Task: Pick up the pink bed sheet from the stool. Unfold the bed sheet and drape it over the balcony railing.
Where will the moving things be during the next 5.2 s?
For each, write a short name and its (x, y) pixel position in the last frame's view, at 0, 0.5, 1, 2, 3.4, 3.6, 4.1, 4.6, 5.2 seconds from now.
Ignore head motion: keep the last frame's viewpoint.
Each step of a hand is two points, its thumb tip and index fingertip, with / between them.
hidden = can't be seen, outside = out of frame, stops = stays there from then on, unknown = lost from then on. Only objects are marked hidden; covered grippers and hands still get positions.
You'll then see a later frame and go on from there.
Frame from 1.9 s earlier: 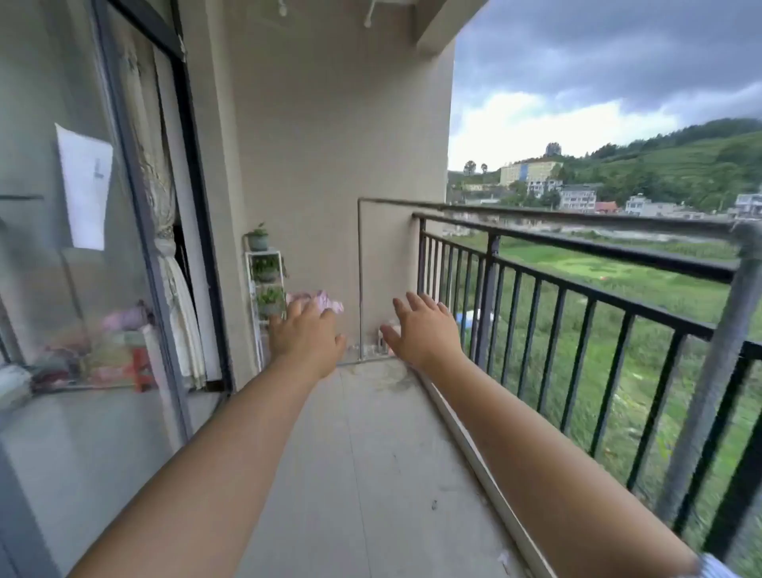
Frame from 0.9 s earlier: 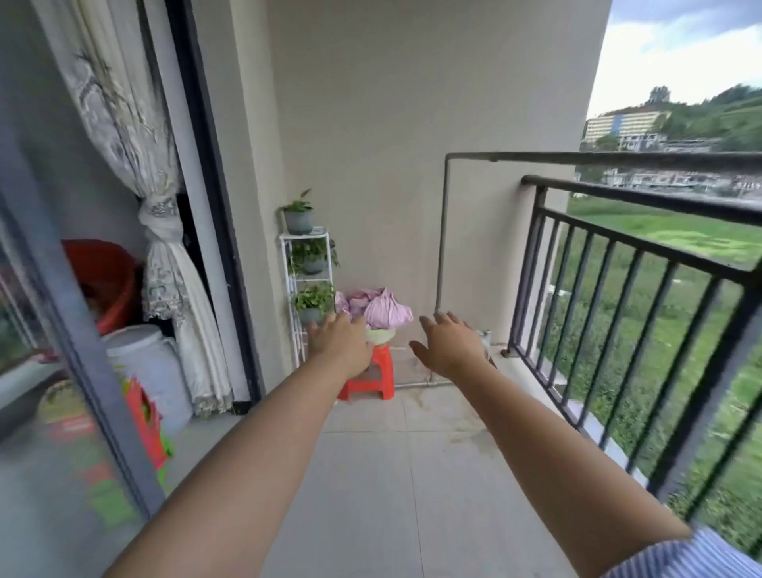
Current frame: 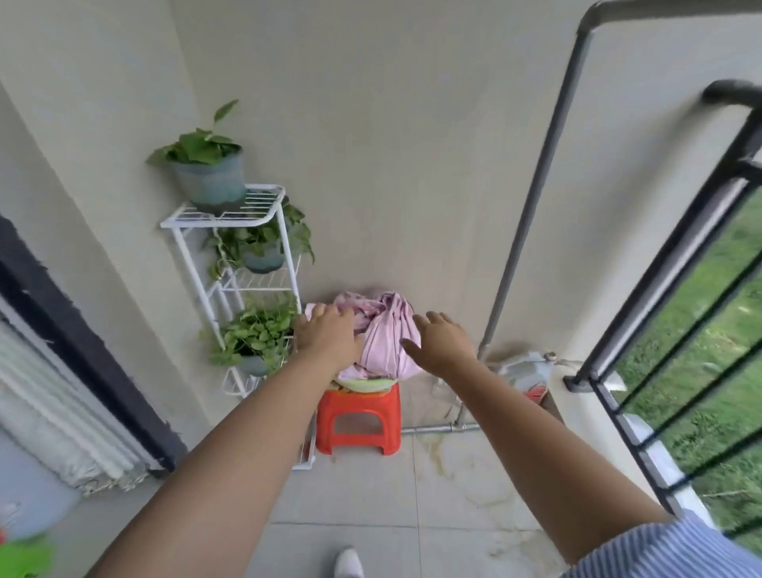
pink patterned bed sheet: (374, 334) (374, 334) (369, 335) (369, 334) (361, 350) (363, 345) (375, 258) (417, 86) (511, 141)
left hand: (362, 332)/(345, 311) (365, 296)/(356, 289) (361, 305)/(355, 305) (353, 309)/(349, 314) (339, 320)/(341, 313) (350, 317)/(352, 314) (377, 208)/(378, 210) outside outside
right hand: (402, 337)/(415, 315) (396, 304)/(406, 302) (390, 311)/(403, 305) (382, 318)/(389, 310) (394, 351)/(392, 349) (390, 340)/(388, 345) (399, 231)/(394, 238) (477, 22)/(480, 25) (587, 116)/(597, 129)

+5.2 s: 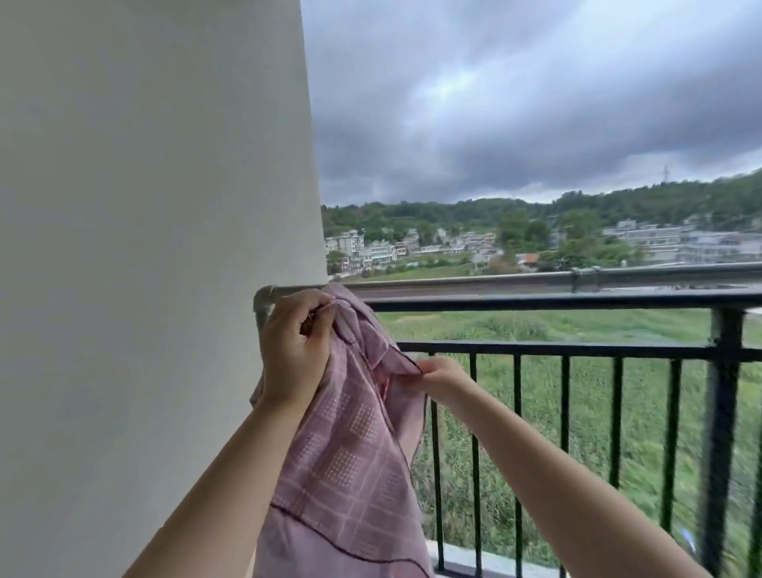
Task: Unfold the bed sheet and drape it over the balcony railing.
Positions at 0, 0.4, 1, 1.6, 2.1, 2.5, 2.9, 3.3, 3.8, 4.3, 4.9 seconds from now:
pink patterned bed sheet: (351, 447) (394, 480) (520, 466) (479, 445) (559, 430) (608, 457) (577, 474) (439, 469) (465, 431) (454, 453) (484, 470)
left hand: (327, 303)/(327, 299) (342, 372)/(352, 373) (421, 354)/(436, 364) (415, 299)/(405, 310) (486, 400)/(490, 378) (515, 391)/(515, 412) (445, 397)/(436, 406) (433, 339)/(434, 343) (329, 303)/(329, 304) (352, 329)/(356, 329) (360, 369)/(381, 374)
right hand: (392, 385)/(398, 390) (399, 305)/(374, 305) (515, 338)/(508, 343) (488, 326)/(503, 331) (539, 242)/(538, 244) (607, 272)/(610, 275) (654, 287)/(642, 289) (464, 344)/(460, 355) (571, 275)/(563, 286) (475, 341)/(475, 281) (503, 322)/(510, 334)

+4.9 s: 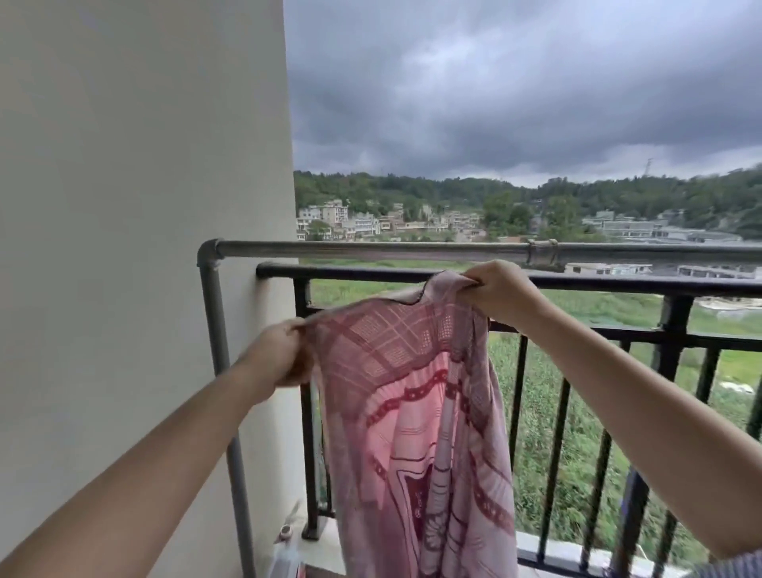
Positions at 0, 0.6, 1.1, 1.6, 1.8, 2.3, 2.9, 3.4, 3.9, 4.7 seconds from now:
pink patterned bed sheet: (417, 435) (352, 371) (337, 291) (368, 297) (347, 318) (317, 332) (324, 291) (329, 288) (295, 319) (299, 342)
left hand: (301, 330)/(322, 336) (223, 245)/(230, 236) (262, 202)/(195, 131) (323, 229)/(320, 212) (322, 252)/(323, 260) (243, 276)/(243, 250) (217, 175)/(217, 172) (278, 234)/(285, 221) (240, 247)/(223, 238) (155, 238)/(158, 246)
right hand: (451, 289)/(457, 302) (493, 220)/(483, 234) (406, 201)/(423, 129) (413, 229)/(417, 208) (372, 243)/(378, 258) (346, 251)/(356, 248) (396, 175)/(391, 189) (364, 238)/(377, 243) (293, 250)/(304, 241) (367, 214)/(373, 231)

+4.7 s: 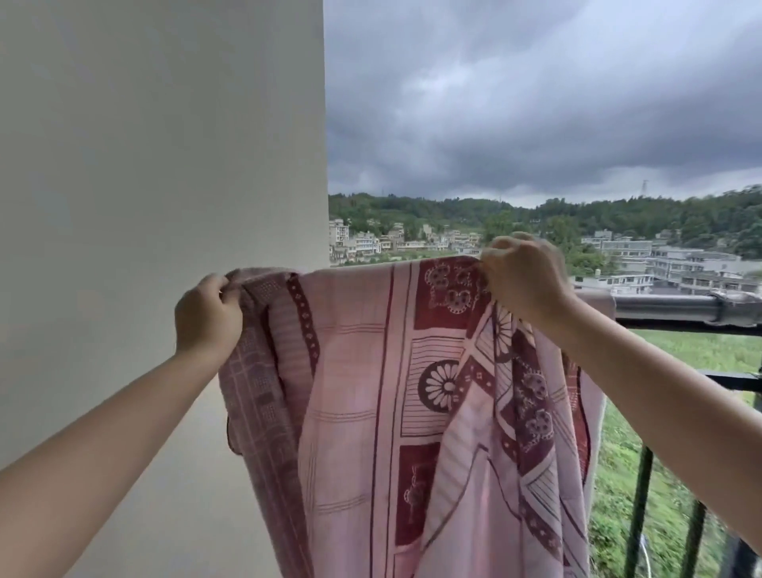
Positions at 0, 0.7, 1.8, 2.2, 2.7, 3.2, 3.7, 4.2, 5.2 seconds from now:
pink patterned bed sheet: (411, 417) (422, 356) (468, 428) (584, 364) (629, 390) (693, 423) outside outside outside
left hand: (226, 282)/(226, 289) (289, 295)/(281, 298) (496, 335)/(519, 323) (568, 213)/(559, 209) (619, 287)/(607, 297) outside outside outside outside
right hand: (491, 253)/(502, 275) (520, 274)/(525, 282) (605, 435)/(599, 452) outside (706, 281)/(690, 282) outside outside outside outside

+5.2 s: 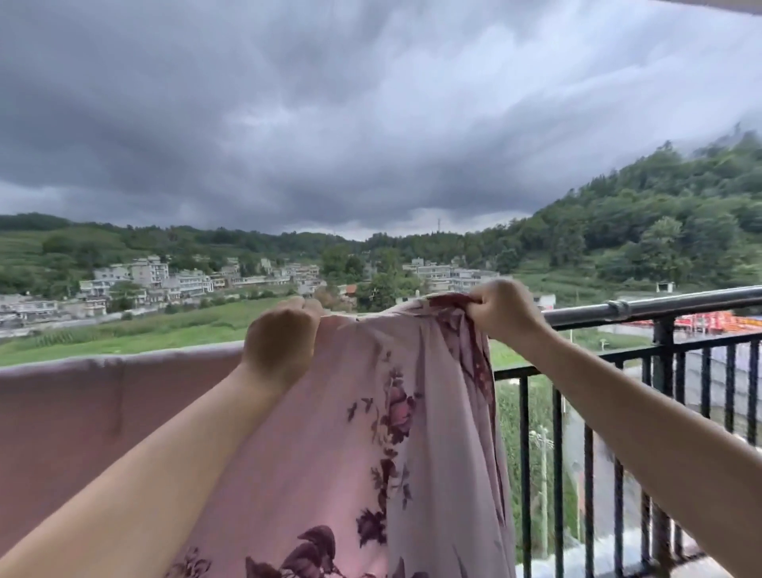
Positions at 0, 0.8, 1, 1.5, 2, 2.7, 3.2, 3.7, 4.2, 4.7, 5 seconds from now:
pink patterned bed sheet: (304, 453) (400, 422) (415, 424) (458, 425) (512, 334) (571, 394) (595, 394) (574, 318) (648, 361) (661, 371) (703, 393)
left hand: (302, 314)/(305, 313) (429, 308)/(417, 324) (452, 334)/(432, 326) (454, 323)/(423, 322) (497, 240)/(487, 242) (587, 328)/(569, 302) (610, 312)/(577, 303) (578, 223)/(569, 229) (657, 304)/(636, 309) (675, 361)/(659, 338) (734, 374)/(681, 359)
right hand: (467, 301)/(475, 322) (461, 292)/(458, 297) (510, 327)/(524, 322) (562, 312)/(587, 318) (576, 189)/(566, 191) (629, 349)/(627, 298) (654, 276)/(640, 278) (578, 207)/(568, 193) (694, 314)/(670, 305) (703, 301)/(697, 299) (695, 266)/(686, 265)

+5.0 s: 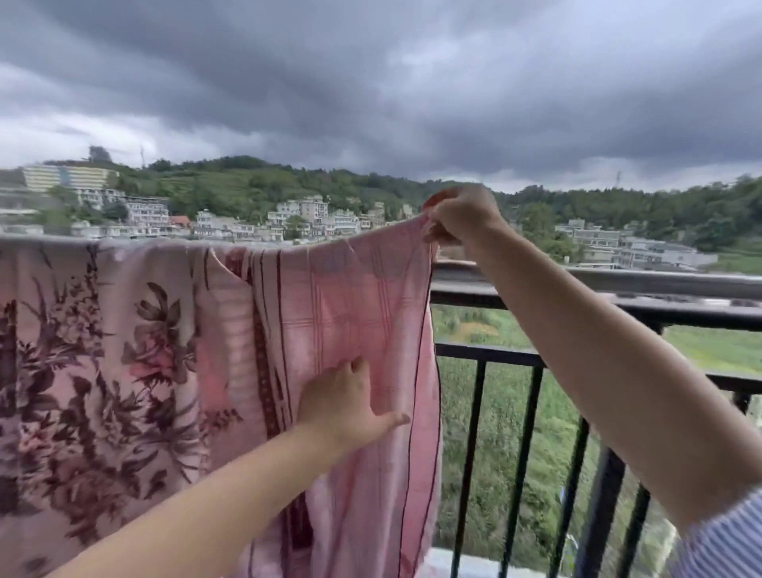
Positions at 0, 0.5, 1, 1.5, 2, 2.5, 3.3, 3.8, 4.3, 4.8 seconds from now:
pink patterned bed sheet: (220, 399) (389, 380) (546, 373) (627, 441) outside outside outside outside outside outside
left hand: (410, 405)/(360, 359) (446, 213)/(456, 226) (621, 230)/(630, 249) (641, 324)/(627, 280) outside outside outside outside outside outside
right hand: (433, 215)/(421, 213) (560, 180)/(546, 187) (670, 266)/(631, 236) (646, 246)/(629, 254) (743, 221)/outside outside outside outside outside outside

